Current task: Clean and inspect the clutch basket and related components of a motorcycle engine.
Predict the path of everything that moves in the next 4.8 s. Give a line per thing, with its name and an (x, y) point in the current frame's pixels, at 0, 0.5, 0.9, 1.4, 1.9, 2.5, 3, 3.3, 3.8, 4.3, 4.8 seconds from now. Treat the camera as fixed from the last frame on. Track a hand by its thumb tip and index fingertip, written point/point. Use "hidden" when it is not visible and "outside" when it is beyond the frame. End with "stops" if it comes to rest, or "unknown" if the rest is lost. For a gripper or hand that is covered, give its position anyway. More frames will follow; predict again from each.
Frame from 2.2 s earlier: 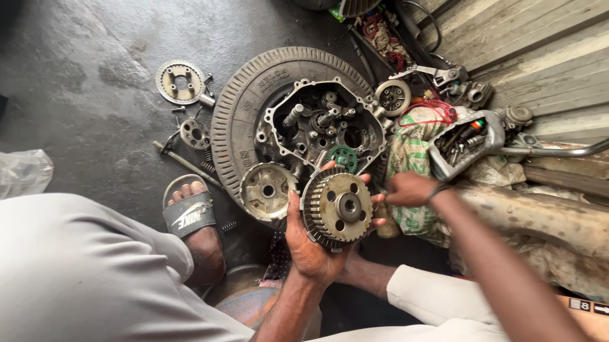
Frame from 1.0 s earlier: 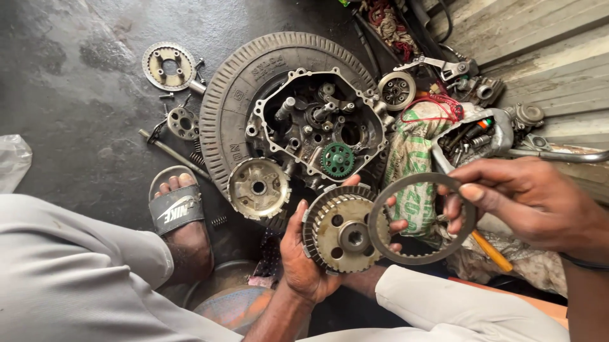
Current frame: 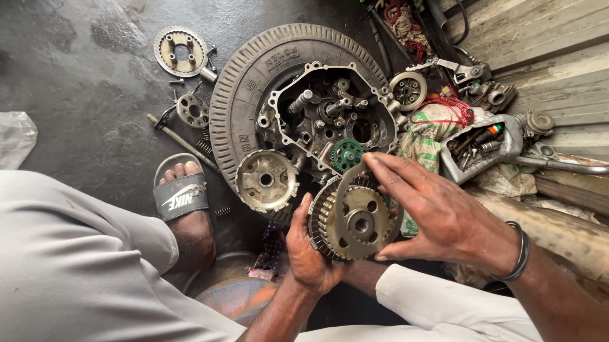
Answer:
steel clutch plate with inner teeth: (367, 211) (356, 217) (358, 217) (362, 218) (361, 219) (359, 220) stops
right hand: (383, 263)/(367, 153) (377, 269)/(355, 167) (377, 269)/(351, 170) (375, 270)/(340, 186) (372, 272)/(340, 186) (369, 268)/(341, 184) (370, 272)/(339, 185) (369, 274)/(336, 189) (365, 271)/(332, 192) (363, 267)/(330, 194) (362, 264)/(332, 192)

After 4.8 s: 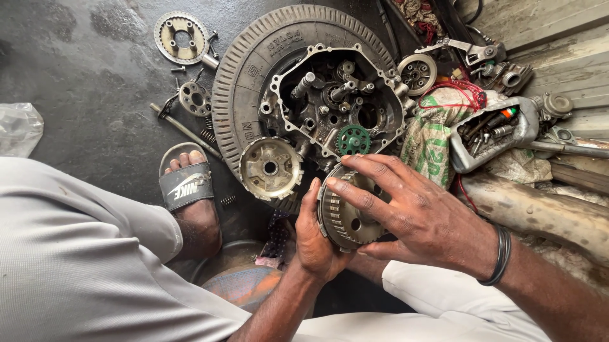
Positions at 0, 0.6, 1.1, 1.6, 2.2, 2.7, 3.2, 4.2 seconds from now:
splined metal clutch hub: (359, 208) (359, 206) (364, 207) (359, 206) (342, 204) stops
steel clutch plate with inner teeth: (357, 208) (357, 206) (361, 207) (355, 207) (338, 205) stops
left hand: (310, 183)/(360, 180) (306, 181)/(364, 171) (317, 181)/(367, 180) (311, 179)/(366, 174) (290, 182)/(338, 161) (295, 180)/(342, 159) stops
right hand: (364, 254)/(330, 182) (364, 254)/(334, 172) (374, 251)/(339, 164) (370, 258)/(353, 154) (406, 178)/(405, 174) (366, 222)/(360, 212) (365, 221)/(360, 211) (372, 200)/(371, 186)

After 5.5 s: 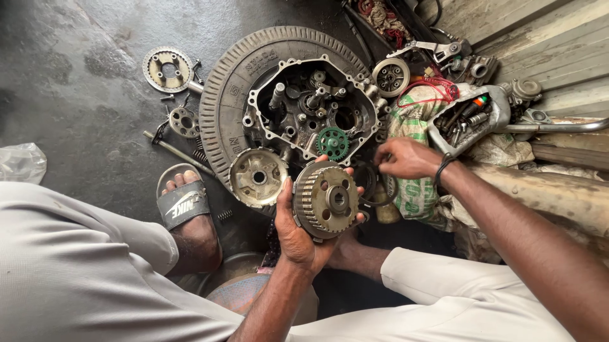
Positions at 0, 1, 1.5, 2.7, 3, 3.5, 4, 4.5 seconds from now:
splined metal clutch hub: (327, 199) (327, 193) (326, 191) (322, 184) (324, 185) (322, 192) (328, 196) (335, 198)
steel clutch plate with inner teeth: (324, 200) (324, 194) (323, 192) (319, 185) (322, 185) (320, 192) (326, 196) (333, 200)
clutch friction plate with outer tabs: (377, 184) (381, 194) (379, 199) (388, 196) (383, 194) (382, 192) (384, 182) (424, 160)
left hand: (283, 182)/(325, 158) (283, 176)/(321, 153) (282, 173)/(321, 152) (281, 166)/(319, 149) (285, 165)/(321, 152) (283, 173)/(318, 161) (289, 175)/(324, 165) (298, 176)/(334, 162)
right hand: (387, 165)/(382, 164) (393, 199)/(379, 184) (388, 197)/(382, 182) (386, 203)/(380, 193) (386, 200)/(384, 198) (389, 194)/(389, 193) (390, 188)/(389, 186) (431, 157)/(419, 143)

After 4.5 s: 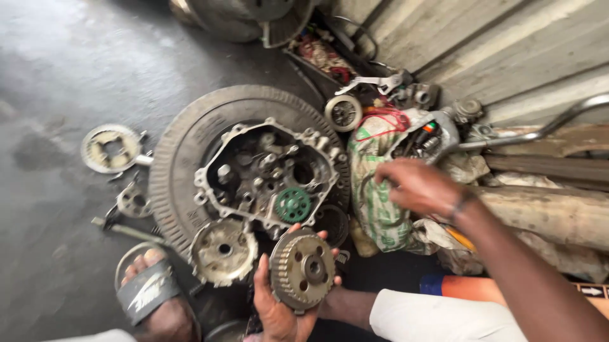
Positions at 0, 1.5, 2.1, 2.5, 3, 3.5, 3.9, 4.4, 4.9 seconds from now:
splined metal clutch hub: (304, 268) (318, 283) (316, 287) (318, 289) (319, 285) (319, 283) (320, 280) (318, 280) (313, 276)
clutch friction plate with outer tabs: (388, 198) (314, 284) (315, 287) (316, 290) (315, 286) (315, 283) (314, 283) (311, 286) (307, 282)
left hand: (260, 256)/(296, 225) (261, 271)/(308, 232) (261, 271)/(313, 242) (262, 267)/(313, 238) (262, 266)/(314, 244) (265, 266)/(316, 248) (267, 266)/(318, 244) (263, 265)/(313, 240) (257, 263)/(305, 231)
right hand: (394, 192)/(380, 179) outside/(288, 326) outside/(268, 290) (331, 333)/(272, 280) (332, 328)/(277, 270) (328, 330)/(278, 264) (321, 339)/(280, 257) (319, 333)/(283, 245) (333, 326)/(299, 234)

